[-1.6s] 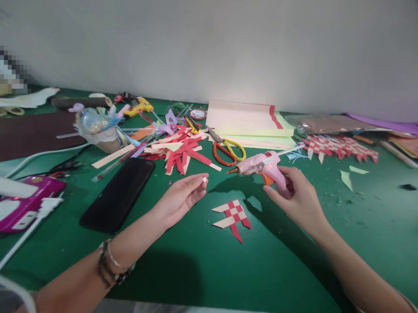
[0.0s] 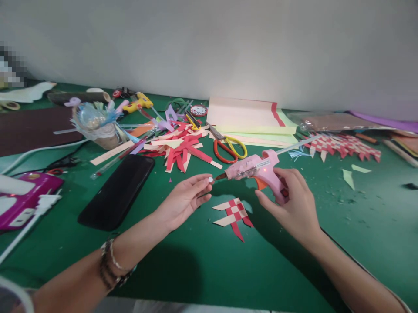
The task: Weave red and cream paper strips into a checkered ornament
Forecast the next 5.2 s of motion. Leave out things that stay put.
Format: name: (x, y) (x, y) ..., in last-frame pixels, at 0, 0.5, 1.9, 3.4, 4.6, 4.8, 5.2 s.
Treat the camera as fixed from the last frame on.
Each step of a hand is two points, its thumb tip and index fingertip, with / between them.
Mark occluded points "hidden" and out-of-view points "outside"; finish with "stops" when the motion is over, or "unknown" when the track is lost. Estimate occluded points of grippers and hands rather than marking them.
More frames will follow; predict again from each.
pink hot glue gun: (259, 166) (258, 167) (257, 167) (338, 192) stops
small googly eye: (211, 180) (212, 182) (211, 182) hidden (238, 200) (238, 202) (239, 204)
left hand: (210, 180)/(211, 177) (211, 181)/(210, 179) (212, 181)/(211, 181) (241, 204)/(243, 200) (239, 205)/(239, 200) (240, 208)/(238, 203) (238, 207)/(240, 200)
right hand: (258, 189)/(269, 173) (259, 189)/(268, 174) (261, 189)/(269, 176) (326, 212)/(341, 207) (330, 216)/(339, 207) stops

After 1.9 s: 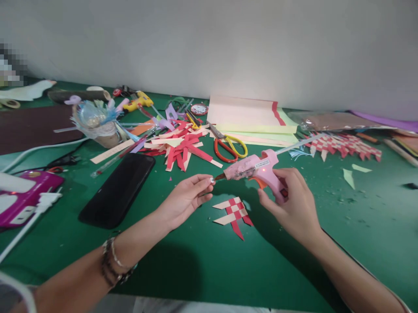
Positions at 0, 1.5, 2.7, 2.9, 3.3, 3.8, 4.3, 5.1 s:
pink hot glue gun: (258, 166) (345, 192) (347, 193) (346, 192) stops
small googly eye: (212, 181) hidden (238, 199) (238, 201) (239, 203) hidden hidden hidden
left hand: (213, 180)/(211, 179) (241, 203)/(243, 198) (240, 203)/(239, 199) (240, 207)/(238, 201) (238, 206)/(241, 199) (239, 212)/(238, 206) (237, 212)/(240, 202) (236, 212)/(240, 203)
right hand: (261, 188)/(270, 175) (326, 212)/(341, 206) (330, 215)/(339, 206) (329, 214)/(337, 205) stops

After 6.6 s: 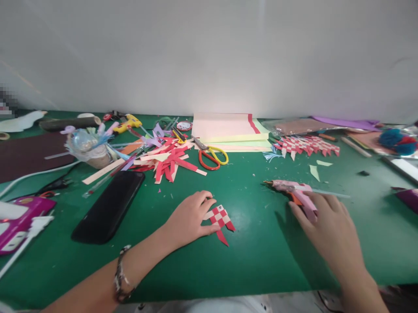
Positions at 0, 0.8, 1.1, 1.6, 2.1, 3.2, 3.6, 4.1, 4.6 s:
red and cream woven paper fish: (220, 217) (212, 217) (211, 215) (212, 216) (216, 219) (217, 207) (217, 206) (215, 208) (216, 212)
small googly eye: (220, 209) hidden hidden hidden hidden (212, 198) (209, 198) hidden hidden
left hand: (220, 225)/(217, 206) (214, 216)/(212, 212) (211, 208)/(211, 214) (210, 203)/(209, 210) (198, 193)/(196, 204) (212, 204)/(206, 220) (210, 206)/(208, 212) (208, 200)/(203, 220) (210, 202)/(210, 221)
right hand: (289, 206)/(297, 196) (216, 208)/(216, 215) (213, 203)/(214, 211) (211, 204)/(212, 210) (215, 204)/(216, 213) (220, 206)/(223, 214) (222, 201)/(225, 212) (219, 203)/(221, 209) (221, 205)/(223, 212)

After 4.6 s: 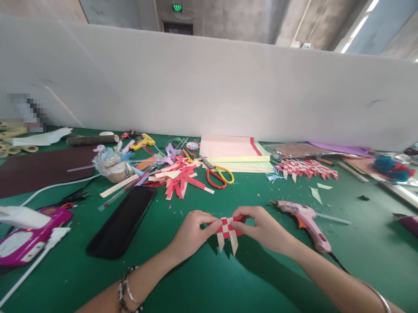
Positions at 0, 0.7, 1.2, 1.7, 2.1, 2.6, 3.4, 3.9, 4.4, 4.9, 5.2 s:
red and cream woven paper fish: (228, 229) (291, 169) hidden hidden hidden hidden hidden hidden hidden hidden hidden
cream paper sheet: (226, 146) (226, 146) (226, 146) (226, 146) (226, 146) (226, 146) (224, 148) (226, 143) (227, 143) (224, 135) (215, 182)
left hand: (223, 219)/(222, 238) (222, 221)/(221, 227) (217, 219)/(213, 230) (216, 225)/(215, 234) (215, 227)/(214, 234) (215, 229)/(215, 235) (214, 228)/(213, 236) (214, 229)/(213, 235) (214, 229)/(212, 237) (214, 224)/(213, 232) (175, 181)/(192, 183)
right hand: (233, 222)/(234, 229) (297, 168)/(304, 175) unknown

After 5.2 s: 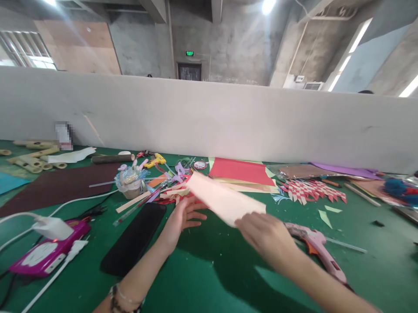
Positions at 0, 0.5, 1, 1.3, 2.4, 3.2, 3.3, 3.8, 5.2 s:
cream paper sheet: (225, 200) (225, 275) (235, 289) (255, 285) (236, 290) (239, 303) (236, 306) (222, 301) (225, 301)
left hand: (189, 198)/(202, 201) (189, 241)/(181, 214) (191, 236)/(182, 201) (145, 234)/(143, 213) (161, 241)/(167, 219) (228, 262)/(217, 273) (234, 266)/(219, 276) (203, 262)/(189, 281) (162, 262)/(171, 240)
right hand: (243, 223)/(242, 228) outside (242, 229)/(243, 238) (256, 227)/(254, 238) (247, 241)/(240, 245) (237, 275)/(235, 266) (240, 266)/(244, 278) (285, 239)/(286, 248) (252, 261)/(259, 276)

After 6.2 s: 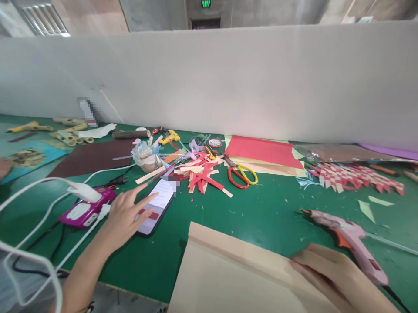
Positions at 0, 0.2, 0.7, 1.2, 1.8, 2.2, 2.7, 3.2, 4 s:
cream paper sheet: (242, 280) (242, 280) (242, 280) (236, 282) (239, 293) (253, 278) (254, 266) (230, 273) (222, 235)
left hand: (149, 208)/(156, 195) (153, 208)/(161, 197) (154, 217)/(163, 205) (168, 228)/(178, 207) (228, 249)/(224, 265) (181, 229)/(184, 234) (197, 222)/(202, 211) (205, 195)/(209, 203) (232, 146)/(229, 157)
right hand: (294, 268)/(296, 283) (298, 270)/(298, 284) (297, 267)/(297, 284) (288, 266)/(288, 279) (266, 260)/(265, 272) (297, 254)/(297, 265) (296, 233)/(298, 242) (237, 229)/(238, 208) (256, 146)/(265, 159)

